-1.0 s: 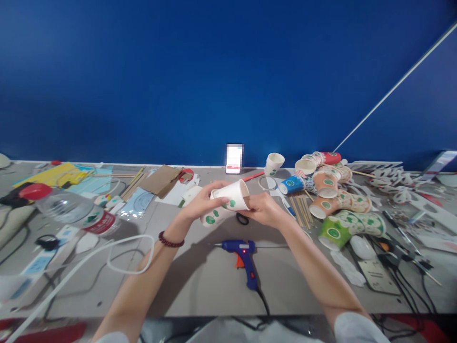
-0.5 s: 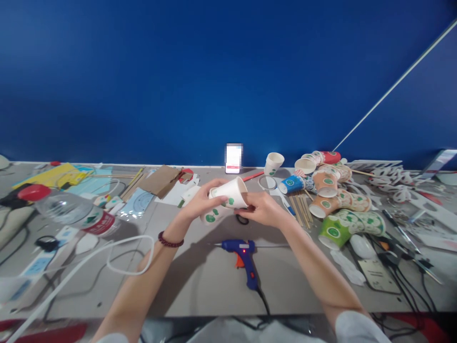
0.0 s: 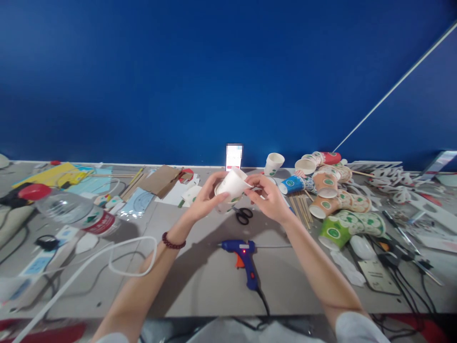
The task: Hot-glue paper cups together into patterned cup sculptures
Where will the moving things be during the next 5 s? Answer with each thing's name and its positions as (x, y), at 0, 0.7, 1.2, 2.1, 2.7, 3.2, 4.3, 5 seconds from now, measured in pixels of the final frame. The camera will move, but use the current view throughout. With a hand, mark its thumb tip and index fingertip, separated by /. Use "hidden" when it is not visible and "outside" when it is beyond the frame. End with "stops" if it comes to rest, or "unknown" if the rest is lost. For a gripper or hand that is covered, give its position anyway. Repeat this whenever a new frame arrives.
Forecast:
nested pair of white paper cups with green leaf print: (231, 190) (232, 193) (224, 183) (218, 181) (219, 182) (227, 186) (234, 191) (240, 197)
blue hot glue gun: (245, 254) (245, 254) (245, 254) (249, 252) (274, 242) (290, 229) (275, 229) (271, 228)
left hand: (228, 192)/(230, 175) (230, 199)/(236, 185) (230, 193)/(225, 172) (226, 190)/(223, 176) (224, 189)/(221, 175) (235, 199)/(232, 183) (238, 206)/(236, 184) (244, 213)/(244, 189)
right hand: (246, 191)/(248, 188) (249, 192)/(245, 182) (252, 242)/(266, 252) (249, 264)/(255, 274) (266, 255)/(267, 254) (269, 239)/(267, 229) (261, 237)/(260, 239) (261, 240)/(262, 242)

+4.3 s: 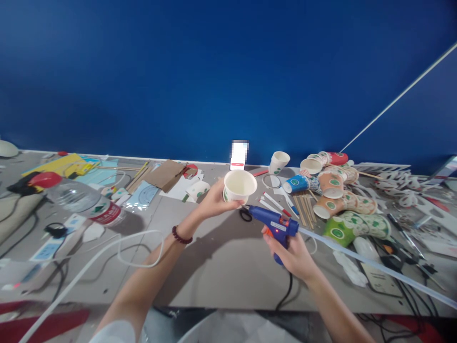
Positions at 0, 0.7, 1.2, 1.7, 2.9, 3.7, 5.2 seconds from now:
left hand: (243, 202)/(241, 181) (249, 209)/(249, 186) (249, 209)/(249, 188) (249, 209)/(249, 189) (247, 200)/(245, 189) (242, 190)/(241, 185) (244, 193)/(240, 183)

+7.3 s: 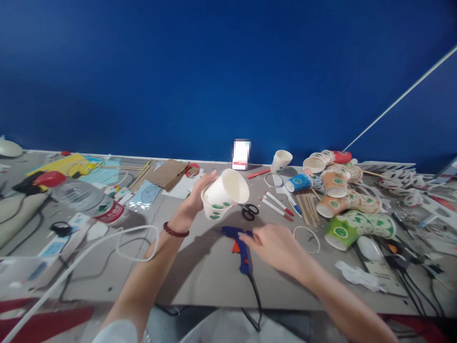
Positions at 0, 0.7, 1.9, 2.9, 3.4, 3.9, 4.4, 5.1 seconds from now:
nested pair of white paper cups with green leaf print: (228, 192) (239, 189) (250, 185) (250, 193) stops
right hand: (243, 235)/(257, 246) (244, 202)/(247, 173) (249, 194)/(264, 171) (248, 206)/(264, 183) (247, 207)/(264, 185) (247, 206)/(265, 184) (248, 205)/(266, 181) (248, 205)/(267, 178)

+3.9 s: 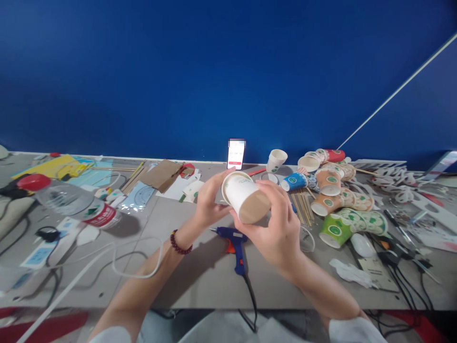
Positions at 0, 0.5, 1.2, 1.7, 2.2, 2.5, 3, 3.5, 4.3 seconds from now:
nested pair of white paper cups with green leaf print: (243, 195) (245, 194) (245, 194) (243, 180) (240, 181) (241, 180) (240, 181) (227, 201) (223, 199)
left hand: (244, 207)/(234, 173) (244, 210)/(234, 173) (245, 211)/(233, 170) (242, 198)/(235, 165) (236, 188)/(233, 170) (236, 188)/(233, 172) (235, 187)/(233, 172) (228, 179)/(230, 182) (230, 183)/(230, 179)
right hand: (240, 208)/(256, 185) (241, 207)/(258, 183) (241, 207)/(259, 180) (253, 184)/(260, 158) (254, 173)/(254, 164) (254, 173)/(253, 165) (253, 173)/(253, 166) (237, 189)/(237, 179) (270, 163)/(269, 159)

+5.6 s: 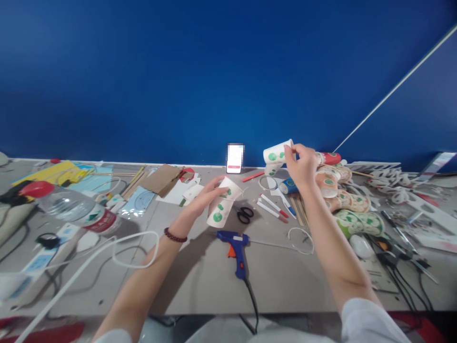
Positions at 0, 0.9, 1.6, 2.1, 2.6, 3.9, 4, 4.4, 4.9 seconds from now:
nested pair of white paper cups with green leaf print: (224, 203) (221, 206) (221, 207) (219, 207) (217, 212) (219, 212) (220, 214) (217, 208) (218, 207)
white paper cup with green leaf print: (278, 153) (246, 183) (245, 184) (243, 185) (234, 190) (230, 193) (230, 191) (220, 180) (219, 177)
left hand: (229, 187)/(229, 177) (230, 191)/(229, 180) (230, 193)/(230, 181) (229, 193)/(230, 180) (225, 201)/(231, 180) (234, 208)/(234, 182) (234, 205)/(233, 181) (223, 184)/(223, 174) (221, 183)/(220, 173)
right hand: (286, 147)/(286, 156) (241, 192)/(241, 183) (241, 195)/(238, 192) (239, 200)/(236, 195) (240, 200)/(235, 197) (238, 206)/(231, 210) (237, 205)/(228, 203) (242, 232)/(254, 238) (234, 252)/(246, 266)

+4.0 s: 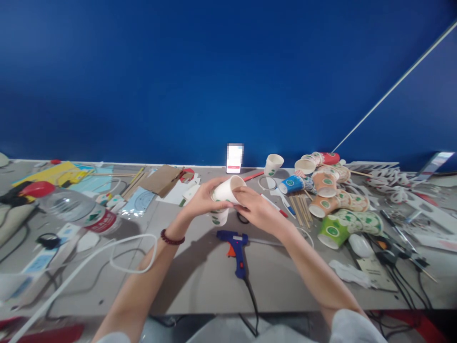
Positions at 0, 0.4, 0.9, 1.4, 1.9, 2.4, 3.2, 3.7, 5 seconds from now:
nested pair of white paper cups with green leaf print: (220, 213) (217, 208) (217, 207) (216, 205) (212, 201) (215, 206) (214, 211) stops
white paper cup with green leaf print: (229, 191) (220, 179) (219, 177) (216, 175) (206, 171) (211, 176) stops
blue hot glue gun: (237, 246) (237, 246) (238, 245) (239, 244) (253, 244) (263, 218) (257, 206) stops
left hand: (234, 204)/(233, 180) (223, 183)/(222, 174) (221, 183)/(219, 173) (217, 180)/(215, 167) (207, 172)/(210, 164) (209, 174)/(216, 169) (206, 178)/(215, 170) (208, 178)/(217, 171) (209, 181)/(218, 173)
right hand: (237, 205)/(228, 203) (242, 231)/(253, 237) (234, 252)/(246, 266) (237, 251)/(247, 267) (246, 255)/(249, 255) (251, 231)/(246, 222) (244, 213)/(243, 216) (243, 213)/(243, 215) (246, 214)/(248, 216)

